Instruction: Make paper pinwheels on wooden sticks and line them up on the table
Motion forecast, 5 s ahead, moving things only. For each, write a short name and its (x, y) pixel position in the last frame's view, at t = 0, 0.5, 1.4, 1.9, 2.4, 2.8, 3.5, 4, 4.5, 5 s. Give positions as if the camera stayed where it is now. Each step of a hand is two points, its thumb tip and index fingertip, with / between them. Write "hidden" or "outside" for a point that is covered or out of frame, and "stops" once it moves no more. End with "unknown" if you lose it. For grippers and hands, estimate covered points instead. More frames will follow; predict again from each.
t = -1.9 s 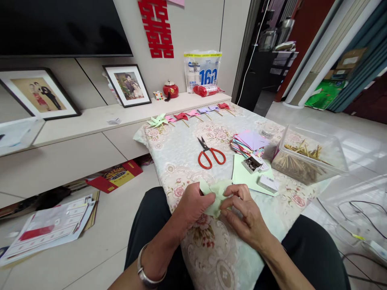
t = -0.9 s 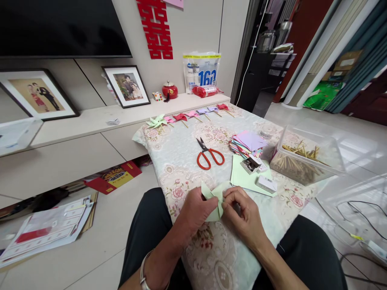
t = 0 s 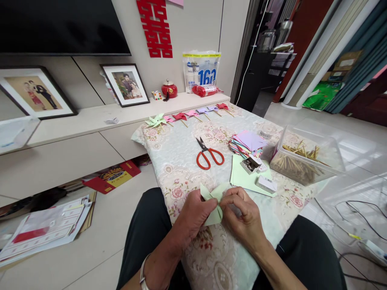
light green paper pinwheel: (216, 201) (215, 200) (216, 200) (219, 198) (224, 198) (225, 177) (224, 168) stops
small open box of thumbtacks: (251, 164) (251, 164) (251, 164) (251, 164) (251, 164) (251, 164) (249, 165) (247, 164) (246, 164) (242, 163)
left hand: (219, 203)/(218, 201) (219, 202)/(217, 201) (220, 206)/(222, 195) (223, 204)/(221, 196) (228, 200)/(229, 197) (229, 179)/(230, 178) (227, 170)/(228, 166) (227, 170)/(227, 166) stops
right hand: (226, 204)/(221, 208) (226, 204)/(218, 203) (229, 203)/(221, 201) (227, 199)/(230, 176) (227, 198)/(234, 175) (248, 175)/(244, 168) (256, 160)/(247, 161) (256, 158)/(249, 160) (253, 160)/(246, 161) (248, 163)/(236, 160)

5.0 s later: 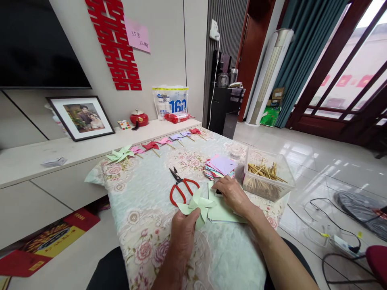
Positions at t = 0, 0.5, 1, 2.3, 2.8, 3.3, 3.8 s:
light green paper pinwheel: (199, 205) (219, 218) (224, 207) (207, 203) (191, 199) stops
left hand: (201, 207)/(201, 202) (219, 222)/(219, 208) (224, 214)/(220, 190) (210, 207)/(203, 192) (195, 202)/(193, 199) stops
right hand: (223, 190)/(212, 189) (231, 187)/(227, 190) (229, 188)/(223, 183) (229, 184)/(226, 185) (222, 188)/(222, 191) stops

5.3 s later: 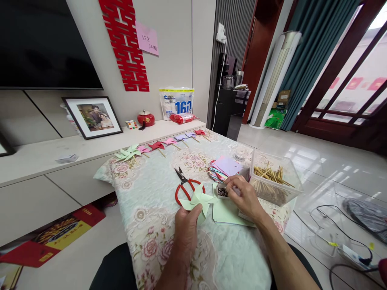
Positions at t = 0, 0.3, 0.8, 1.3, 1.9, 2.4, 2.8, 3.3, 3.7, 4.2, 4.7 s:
small metal thumbtack: hidden (217, 203) (213, 205) (212, 207) (210, 206) (208, 205) (208, 204) (209, 203) (211, 203) (222, 198) (207, 210)
right hand: (230, 188)/(229, 193) (222, 203)/(220, 207) (217, 205)/(215, 209) (212, 206)/(214, 210) (209, 206)/(212, 210) (208, 205)/(209, 206) (209, 203)/(210, 208) (209, 202)/(209, 206) (210, 201)/(212, 203) (223, 196)/(224, 199) (212, 206)/(210, 212)

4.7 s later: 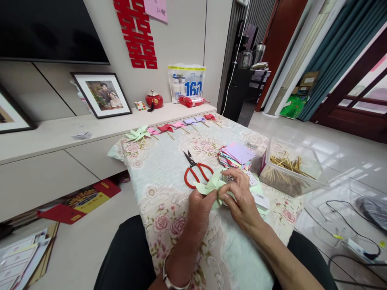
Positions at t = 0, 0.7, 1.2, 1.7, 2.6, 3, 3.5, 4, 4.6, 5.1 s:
left hand: (219, 189)/(220, 184) (222, 192)/(220, 191) (221, 191)/(221, 189) (223, 194)/(221, 192) (223, 195)/(221, 196) (222, 195)/(220, 196) (222, 195)/(221, 195) (220, 195)/(219, 196) (221, 193)/(221, 193) (221, 192)/(217, 186)
right hand: (223, 190)/(221, 196) (223, 188)/(222, 193) (222, 191)/(223, 194) (222, 192)/(224, 196) (225, 193)/(226, 198) (224, 194)/(226, 198) (224, 194)/(226, 198) (223, 193)/(224, 198) (220, 191)/(222, 178) (220, 189)/(222, 170)

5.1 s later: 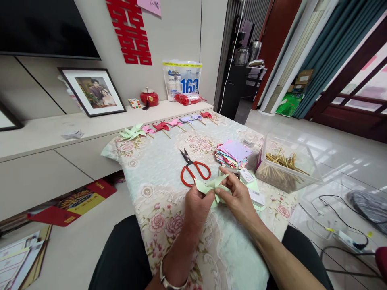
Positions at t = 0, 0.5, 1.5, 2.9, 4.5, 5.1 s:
right hand: (216, 187)/(218, 168) (216, 187)/(217, 171) (217, 187)/(216, 173) (222, 183)/(217, 177) (272, 154)/(277, 155) (289, 121)/(294, 125)

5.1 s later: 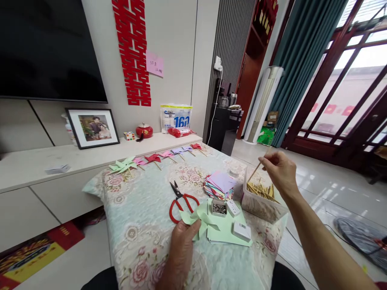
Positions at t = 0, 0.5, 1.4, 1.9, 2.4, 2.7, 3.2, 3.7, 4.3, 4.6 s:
light green paper pinwheel: (199, 218) (194, 223) (212, 237) (203, 222) (205, 223) (208, 235) (202, 258) (201, 285) (218, 241) (210, 251)
thin wooden stick: (255, 171) (210, 221) (209, 223) (197, 212) (199, 210) (198, 211) (197, 212) (188, 239) (198, 228) (196, 229)
left hand: (204, 219)/(202, 211) (198, 225)/(196, 225) (212, 236)/(208, 233) (206, 225)/(202, 221) (205, 224)/(202, 216) (186, 217)/(191, 212) (182, 217)/(185, 216) (192, 212)/(192, 205) (196, 228)/(199, 230) (193, 232)/(196, 233)
right hand: (258, 159)/(262, 161) (210, 209)/(216, 208) (211, 213)/(211, 213) (206, 226)/(207, 222) (210, 220)/(210, 221) (211, 232)/(207, 227) (204, 256)/(200, 252) (205, 282)/(196, 273) (213, 248)/(211, 248) (203, 247)/(201, 257)

